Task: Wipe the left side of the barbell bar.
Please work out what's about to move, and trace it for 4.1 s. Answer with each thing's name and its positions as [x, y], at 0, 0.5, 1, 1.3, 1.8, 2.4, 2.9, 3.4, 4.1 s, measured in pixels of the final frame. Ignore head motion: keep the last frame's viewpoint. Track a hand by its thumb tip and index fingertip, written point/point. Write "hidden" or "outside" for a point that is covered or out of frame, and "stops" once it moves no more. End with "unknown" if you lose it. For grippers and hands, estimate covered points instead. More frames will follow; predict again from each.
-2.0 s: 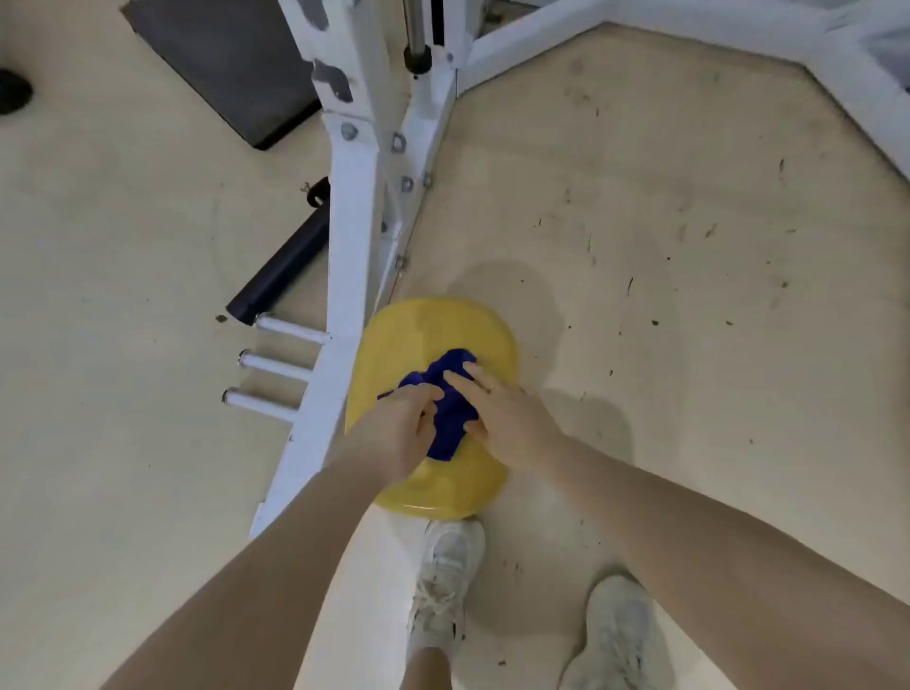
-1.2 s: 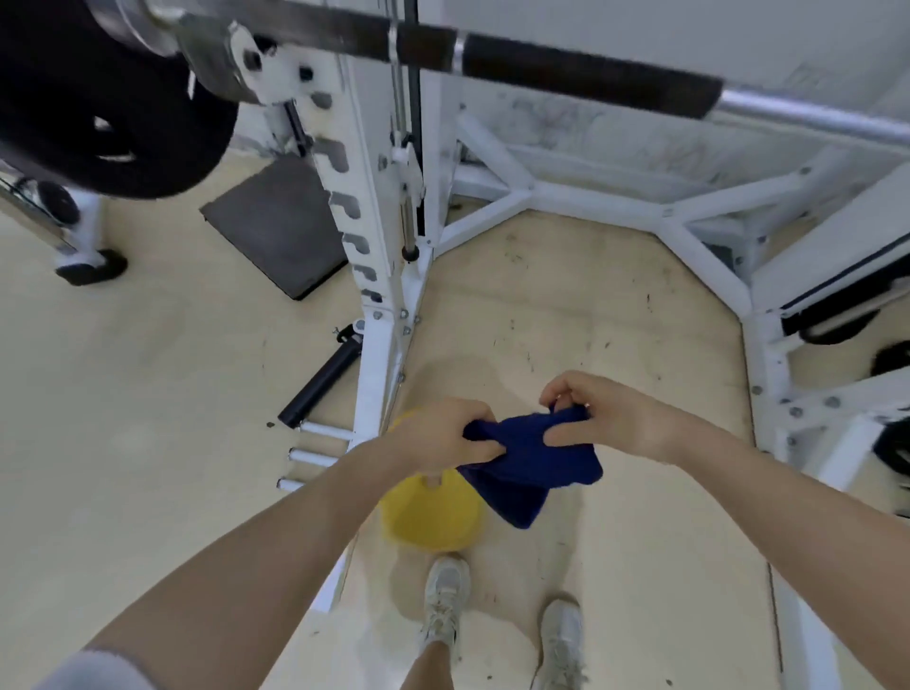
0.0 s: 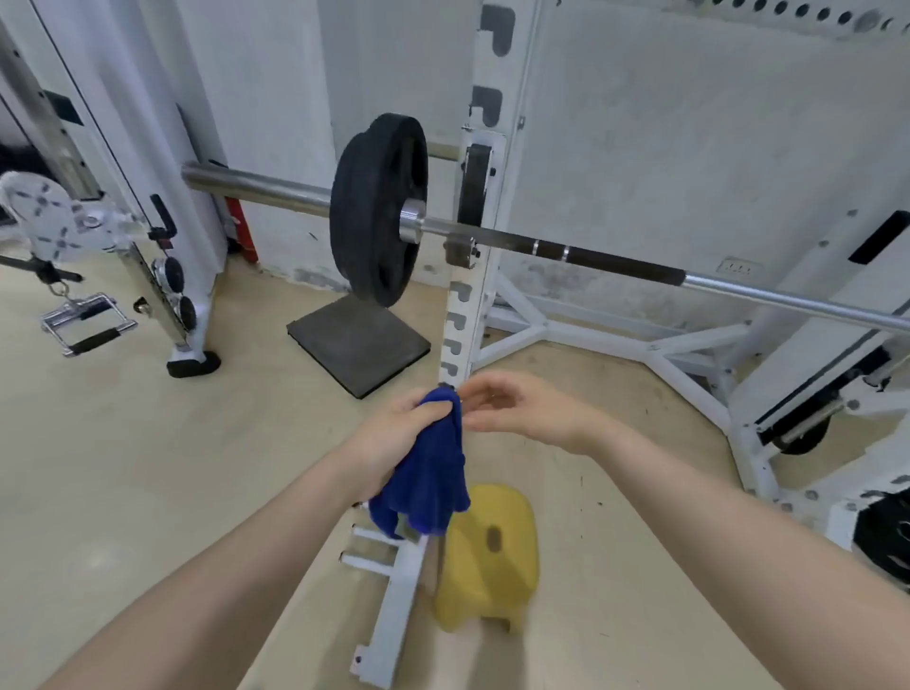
blue towel: [427, 469] [199, 345] [219, 184] [257, 115] [218, 194] [226, 170] [251, 191] [244, 195] [263, 206]
left hand: [447, 403]/[461, 405] [192, 312]/[205, 305] [187, 180]/[204, 178] [183, 141]/[198, 130] [200, 184]/[217, 182] [202, 180]/[203, 179] [201, 176]/[215, 178] stops
right hand: [460, 420]/[450, 398] [262, 300]/[258, 317] [222, 136]/[226, 132] [219, 96]/[225, 86] [210, 201]/[231, 176] [197, 186]/[225, 174] [264, 162]/[269, 184] [246, 162]/[265, 190] [271, 169]/[277, 191]

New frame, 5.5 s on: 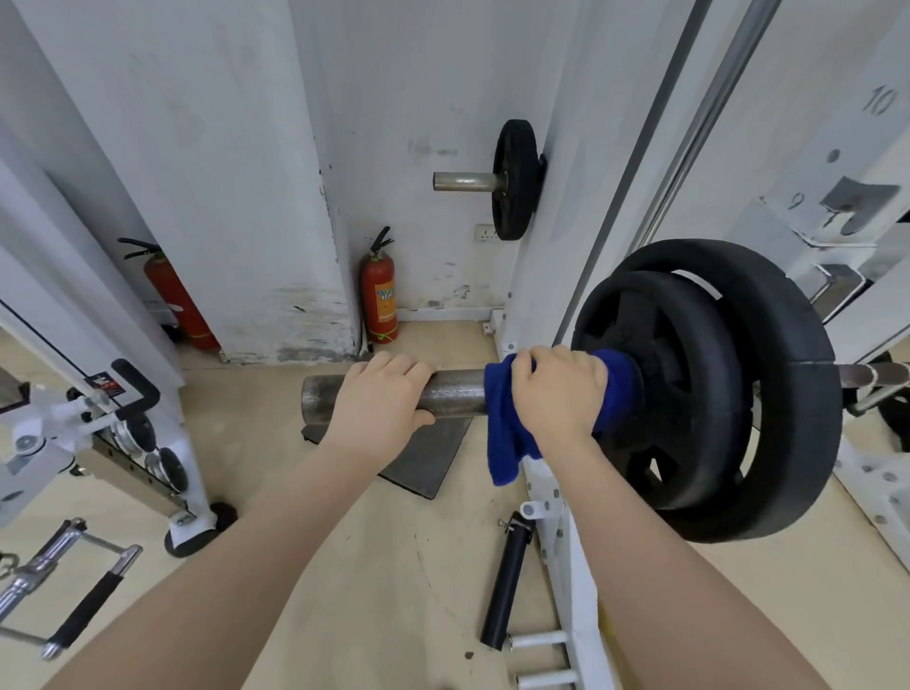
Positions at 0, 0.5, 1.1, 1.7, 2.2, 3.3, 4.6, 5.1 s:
blue towel: [533, 405] [498, 402] [450, 397] [370, 415] [443, 392] [355, 436] [558, 425] [552, 426]
left hand: [440, 401]/[438, 353] [347, 398]/[330, 341] [317, 401]/[327, 363] [315, 403]/[330, 384] [321, 398]/[331, 376] [319, 406]/[331, 377] [426, 443]/[422, 386] [418, 428]/[428, 385]
right hand: [531, 348]/[536, 376] [443, 357]/[464, 378] [410, 365]/[421, 381] [305, 366]/[331, 383] [422, 396]/[443, 393] [370, 419]/[353, 400] [571, 389]/[552, 406] [564, 402]/[564, 394]

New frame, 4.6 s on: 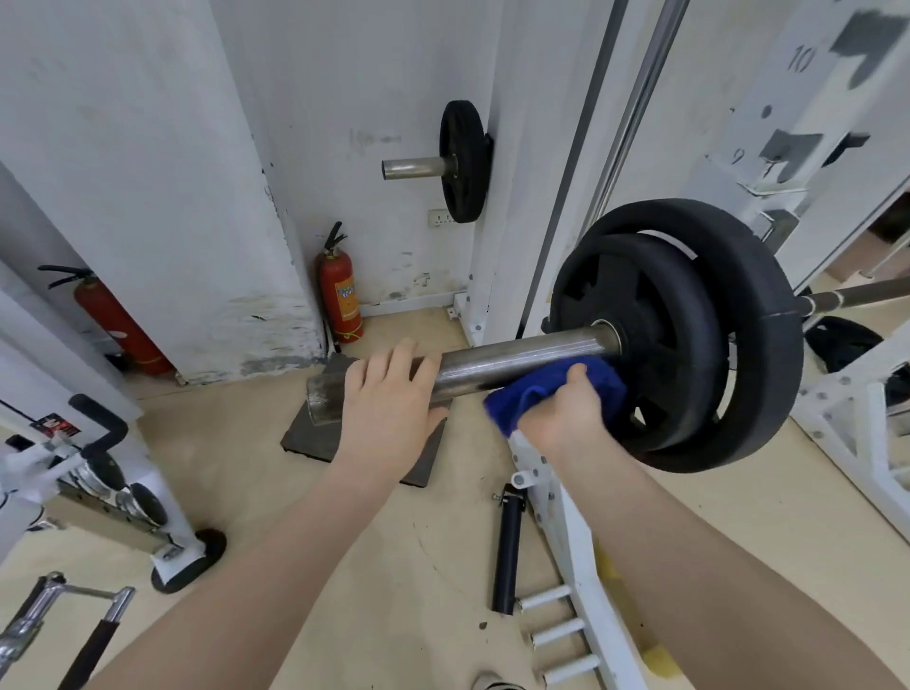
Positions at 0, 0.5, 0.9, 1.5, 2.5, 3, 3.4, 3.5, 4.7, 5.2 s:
blue towel: [552, 390] [549, 391] [575, 311] [519, 323] [379, 351] [333, 368] [365, 417] [361, 421] [562, 379] [548, 389]
left hand: [434, 426]/[421, 371] [422, 412]/[427, 369] [424, 408]/[427, 365] [426, 416]/[429, 368] [333, 375]/[320, 365] [322, 392]/[324, 377] [327, 391]/[321, 389] [328, 391]/[321, 391] [470, 372]/[466, 332] [468, 373]/[467, 335]
right hand: [560, 355]/[542, 374] [558, 366]/[555, 360] [546, 317]/[554, 317] [494, 337]/[494, 344] [371, 355]/[378, 364] [311, 361]/[328, 372] [332, 351]/[345, 378] [325, 354]/[340, 384] [566, 312]/[560, 317] [546, 309]/[550, 323]

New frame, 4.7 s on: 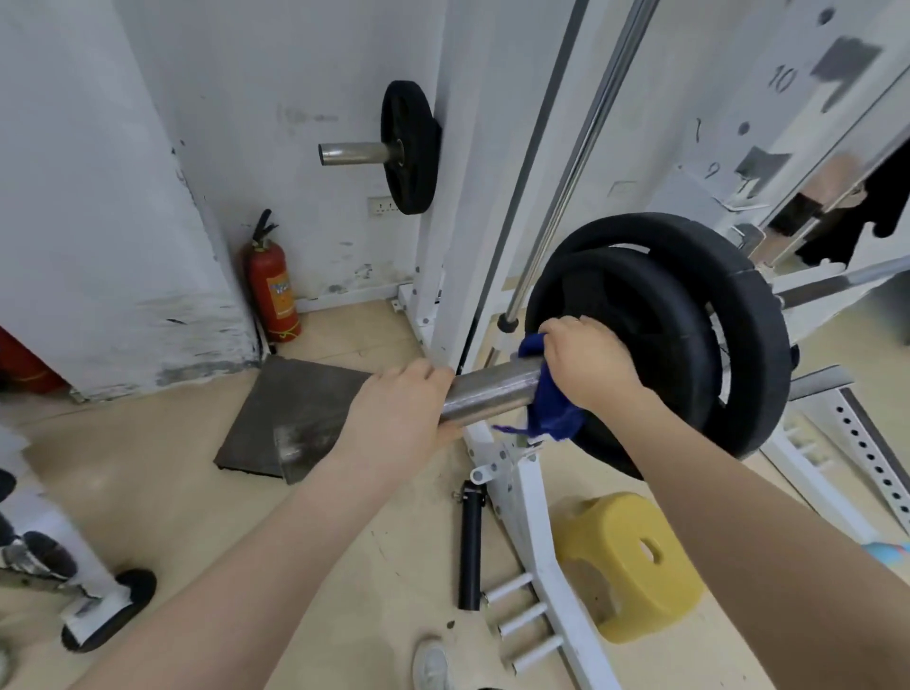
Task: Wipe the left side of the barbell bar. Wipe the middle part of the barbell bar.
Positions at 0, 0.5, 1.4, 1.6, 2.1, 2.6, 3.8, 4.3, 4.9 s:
blue towel: [550, 398] [537, 410] [460, 416] [361, 396] [529, 480] [463, 458] [839, 429] [758, 319] [695, 342]
left hand: [466, 407]/[455, 360] [461, 406]/[455, 363] [312, 417]/[311, 391] [307, 426]/[306, 413] [324, 478]/[308, 402] [391, 475]/[396, 423] [858, 447]/[866, 402] [735, 373]/[705, 328] [707, 367]/[690, 323]
right hand: [553, 330]/[543, 333] [533, 327]/[535, 340] [480, 343]/[478, 357] [360, 386]/[366, 395] [574, 466]/[560, 456] [498, 434]/[479, 431] [857, 406]/[824, 403] [771, 322]/[750, 292] [703, 322]/[672, 318]

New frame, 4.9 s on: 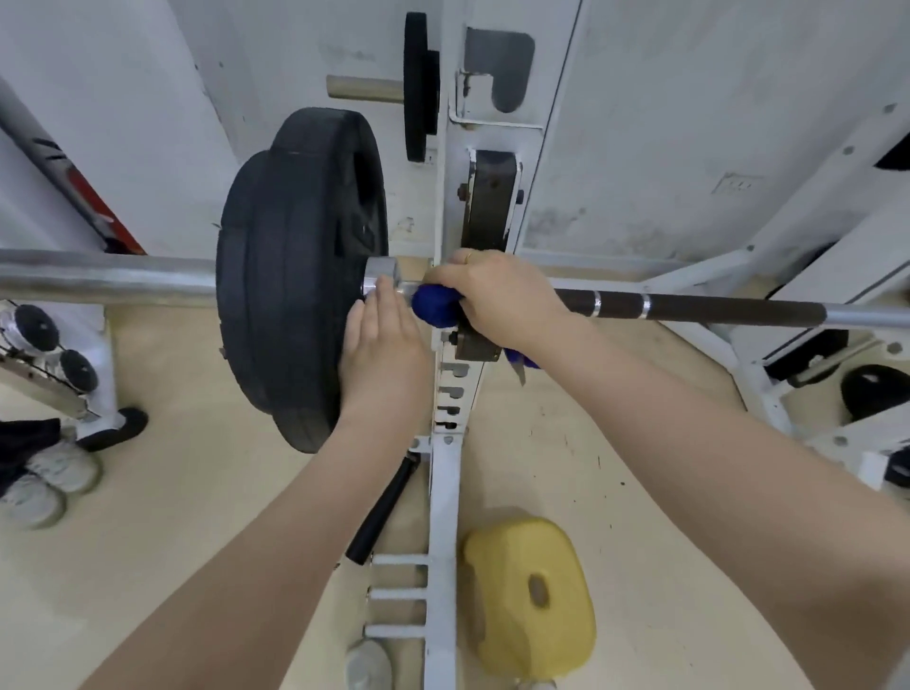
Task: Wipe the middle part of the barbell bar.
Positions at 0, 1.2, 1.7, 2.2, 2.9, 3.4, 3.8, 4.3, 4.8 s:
blue towel: [452, 310] [629, 289] [539, 322] [607, 303] [619, 340] [615, 320] [669, 331] [694, 333] [717, 335]
left hand: [407, 333]/[399, 270] [522, 305]/[531, 282] [488, 332]/[491, 314] [496, 309]/[499, 270] [551, 336]/[567, 301] [560, 326]/[572, 306] [598, 332]/[606, 300] [626, 340]/[632, 319] [624, 335]/[632, 317]
right hand: [465, 287]/[425, 272] [652, 268]/[633, 231] [530, 290]/[524, 264] [582, 275]/[590, 293] [609, 279]/[605, 276] [623, 305]/[624, 303] [665, 302]/[668, 303] [691, 320]/[697, 303] [712, 309]/[715, 301]

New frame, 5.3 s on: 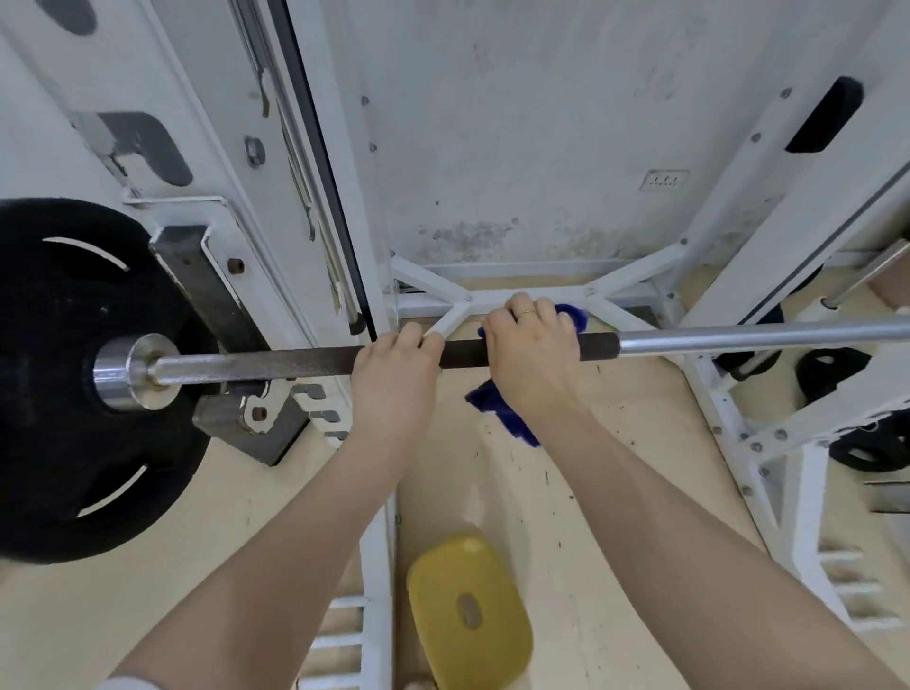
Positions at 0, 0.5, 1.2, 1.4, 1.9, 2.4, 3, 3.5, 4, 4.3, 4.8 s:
blue towel: [512, 377] [560, 363] [649, 368] [725, 363] [723, 333] [731, 338] [820, 336] [776, 345] [782, 331] [800, 334] [892, 328]
left hand: [422, 377]/[418, 365] [414, 379]/[418, 361] [605, 365]/[602, 337] [601, 369]/[610, 349] [600, 364]/[602, 344] [595, 365]/[598, 344] [616, 347]/[617, 324] [735, 350]/[755, 290] [731, 362]/[717, 308] [728, 370]/[714, 324] [788, 366]/[786, 321]
right hand: [505, 339]/[508, 341] [546, 338]/[553, 339] [673, 324]/[657, 326] [673, 335]/[692, 335] [747, 350]/[742, 325] [760, 357]/[738, 323] [798, 357]/[784, 297] [767, 378]/[744, 326] [764, 349]/[740, 317] [828, 357]/[803, 310] [899, 351]/[888, 319]

